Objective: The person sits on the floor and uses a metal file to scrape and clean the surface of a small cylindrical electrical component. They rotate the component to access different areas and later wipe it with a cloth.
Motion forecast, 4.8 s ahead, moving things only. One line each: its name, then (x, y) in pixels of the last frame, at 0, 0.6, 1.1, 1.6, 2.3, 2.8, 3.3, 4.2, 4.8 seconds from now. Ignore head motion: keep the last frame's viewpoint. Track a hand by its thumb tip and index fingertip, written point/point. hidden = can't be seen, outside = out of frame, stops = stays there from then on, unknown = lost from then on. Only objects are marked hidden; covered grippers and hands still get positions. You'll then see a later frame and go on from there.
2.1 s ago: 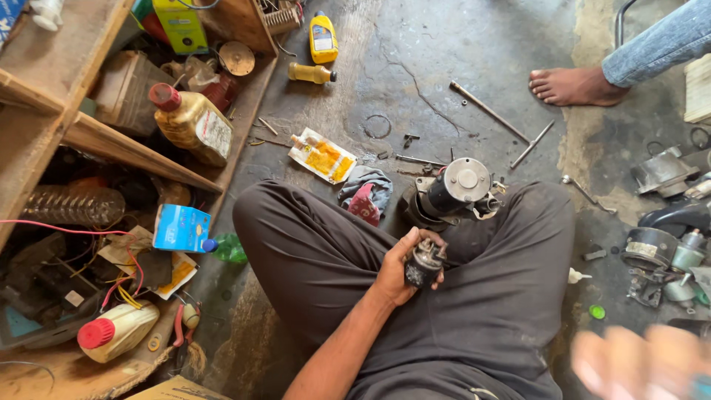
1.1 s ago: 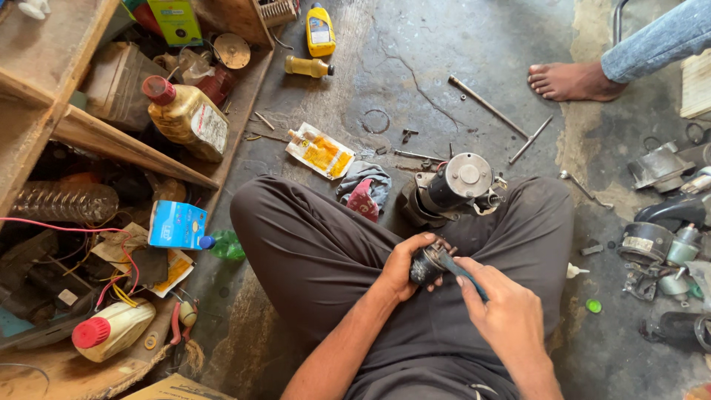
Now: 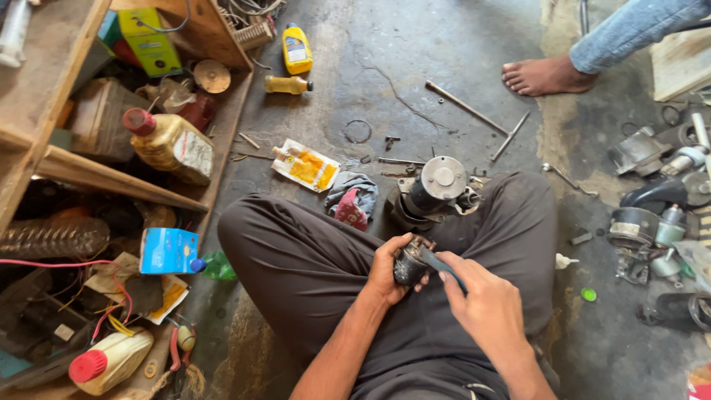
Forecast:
small black cylindrical solenoid: (410, 264) (411, 265) (411, 263) (414, 267) (426, 271) (427, 267) (428, 262) (414, 269) (417, 267)

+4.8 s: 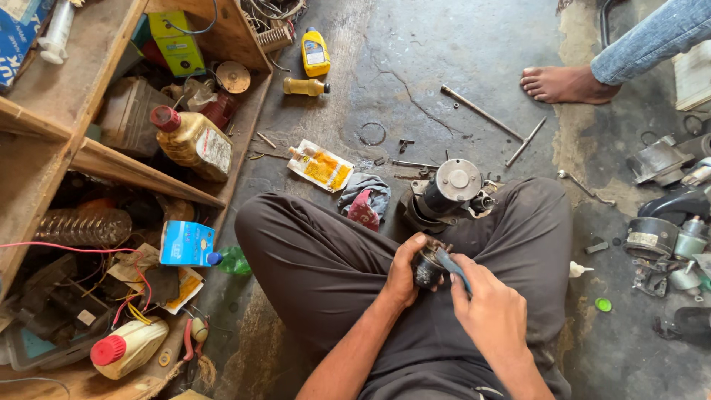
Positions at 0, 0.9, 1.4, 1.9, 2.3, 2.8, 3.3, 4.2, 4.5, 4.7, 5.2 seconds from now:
small black cylindrical solenoid: (429, 267) (428, 270) (429, 269) (432, 271) (432, 269) (433, 269) (435, 268) (431, 273) (430, 267) (432, 279) (487, 351)
flat blue metal file: (453, 268) (458, 269) (458, 268) (456, 268) (456, 265) (455, 264) (454, 264) (454, 270) (500, 275) (502, 290) (461, 285)
left hand: (418, 238)/(440, 248) (420, 240)/(440, 250) (419, 239)/(440, 249) (420, 240)/(440, 249) (421, 239)/(440, 250) (419, 237)/(440, 248) (421, 240)/(437, 251) (420, 241)/(443, 253) (412, 234)/(438, 247) (411, 235)/(446, 252) (506, 328)/(505, 314)
right hand: (455, 276)/(455, 255) (455, 272)/(458, 254) (456, 273)/(457, 256) (456, 274)/(458, 257) (457, 272)/(458, 256) (457, 273)/(457, 256) (456, 275)/(457, 256) (449, 275)/(450, 257) (498, 279)/(504, 261) (500, 291)/(504, 276) (464, 290)/(467, 267)

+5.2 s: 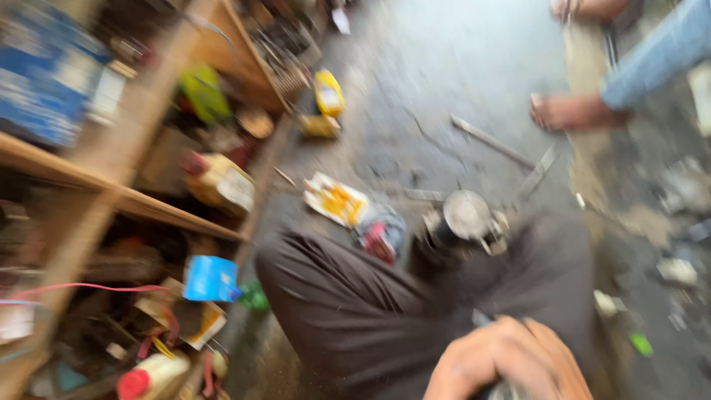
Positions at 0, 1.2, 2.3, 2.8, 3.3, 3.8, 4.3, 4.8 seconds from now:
small black cylindrical solenoid: (503, 392) hidden (477, 320) (442, 283) (461, 293) (478, 303) stops
flat blue metal file: (481, 319) hidden hidden (494, 326) (511, 312) stops
right hand: (484, 325)/(487, 301) (532, 37)/outside (464, 308)/(477, 281) (502, 349)/(508, 321) (514, 327)/(515, 300) (511, 321)/(512, 302) stops

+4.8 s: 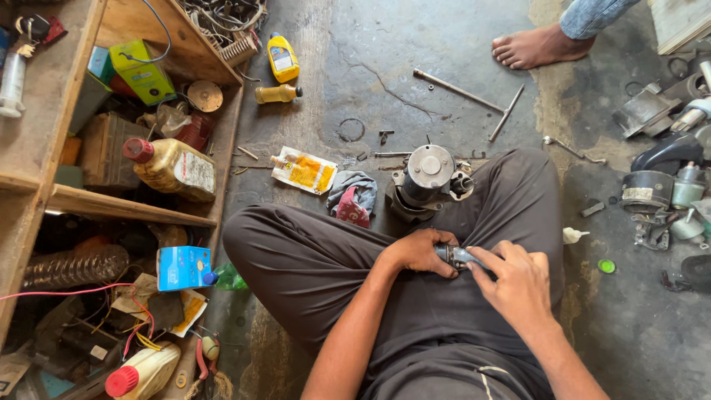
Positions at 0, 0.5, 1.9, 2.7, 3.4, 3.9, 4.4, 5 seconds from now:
small black cylindrical solenoid: (449, 256) (449, 258) (510, 297) (480, 299) (477, 298) (442, 267) (415, 243) (443, 271)
flat blue metal file: (471, 259) (469, 260) (644, 150) (500, 150) (496, 155) (540, 182) (459, 228) (469, 270)
left hand: (452, 277)/(454, 255) (453, 279)/(456, 255) (506, 331)/(534, 250) (489, 319)/(478, 211) (475, 299)/(475, 222) unknown
right hand: (470, 266)/(471, 249) (469, 267)/(469, 251) outside/(615, 116) (583, 150)/(472, 104) (575, 144)/(459, 117) (560, 159)/(508, 144) (475, 224)/(476, 203) (467, 277)/(469, 260)

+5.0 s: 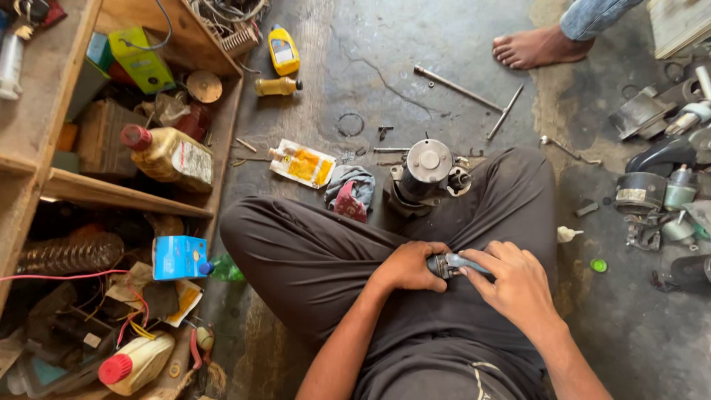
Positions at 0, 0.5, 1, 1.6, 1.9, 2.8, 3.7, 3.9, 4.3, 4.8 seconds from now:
small black cylindrical solenoid: (441, 266) (438, 263) (441, 265) (440, 264) (440, 265) (441, 265) (333, 134) (339, 128) (361, 152) (361, 145)
flat blue metal file: (467, 263) (458, 263) (461, 262) (461, 272) (465, 272) (460, 273) (485, 136) (455, 157) stops
starter motor with silver end cap: (424, 171) (424, 171) (424, 171) (424, 171) (424, 171) (424, 171) (424, 171) (424, 171) (414, 183) (417, 186)
left hand: (442, 289)/(449, 258) (440, 286)/(446, 255) (440, 288)/(446, 256) (440, 287)/(446, 255) (441, 288)/(447, 255) (441, 289)/(447, 257) (353, 149)/(339, 129) (353, 139)/(336, 116) (363, 161)/(357, 140) (362, 166)/(347, 138)
right hand: (465, 271)/(466, 254) (455, 268)/(454, 251) (456, 268)/(455, 252) (459, 276)/(458, 261) (460, 276)/(458, 262) (460, 277)/(458, 263) (487, 136)/(494, 115) (472, 151)/(459, 146) (444, 179)/(433, 180) (452, 182)/(438, 181)

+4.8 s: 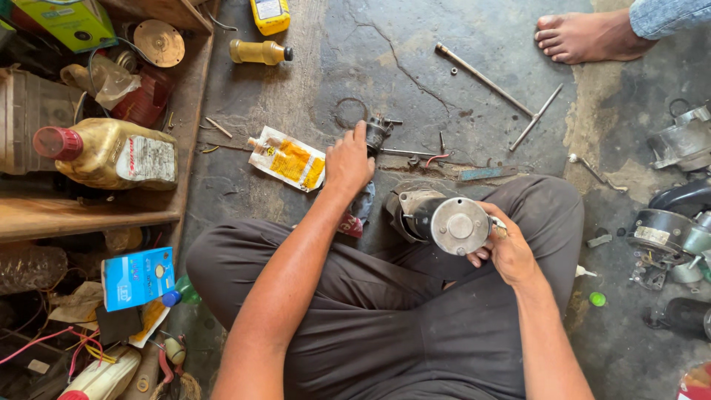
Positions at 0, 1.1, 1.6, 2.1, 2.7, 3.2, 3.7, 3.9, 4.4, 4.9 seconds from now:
starter motor with silver end cap: (449, 223) (445, 223) (447, 221) (451, 209) (456, 208) (453, 206) (451, 206) (451, 206) (451, 206) (457, 203)
blue and red cloth rag: (358, 212) (358, 212) (358, 212) (358, 212) (358, 212) (358, 212) (342, 188) (369, 198) (498, 398) (580, 388)
left hand: (374, 161)/(359, 122) (374, 160)/(354, 120) (375, 157)/(355, 116) (402, 173)/(406, 127) (453, 250)/(444, 181) (449, 244)/(440, 186) (355, 192)/(348, 172) (353, 174)/(349, 173) outside (497, 278)/(490, 205)
right hand: (492, 224)/(469, 209) (491, 227)/(467, 209) (493, 232)/(468, 209) (499, 216)/(473, 197) (498, 218)/(475, 205) (495, 218)/(476, 201) (542, 198)/(517, 178) (528, 231)/(535, 208) (500, 298)/(484, 277) (554, 302)/(572, 271)

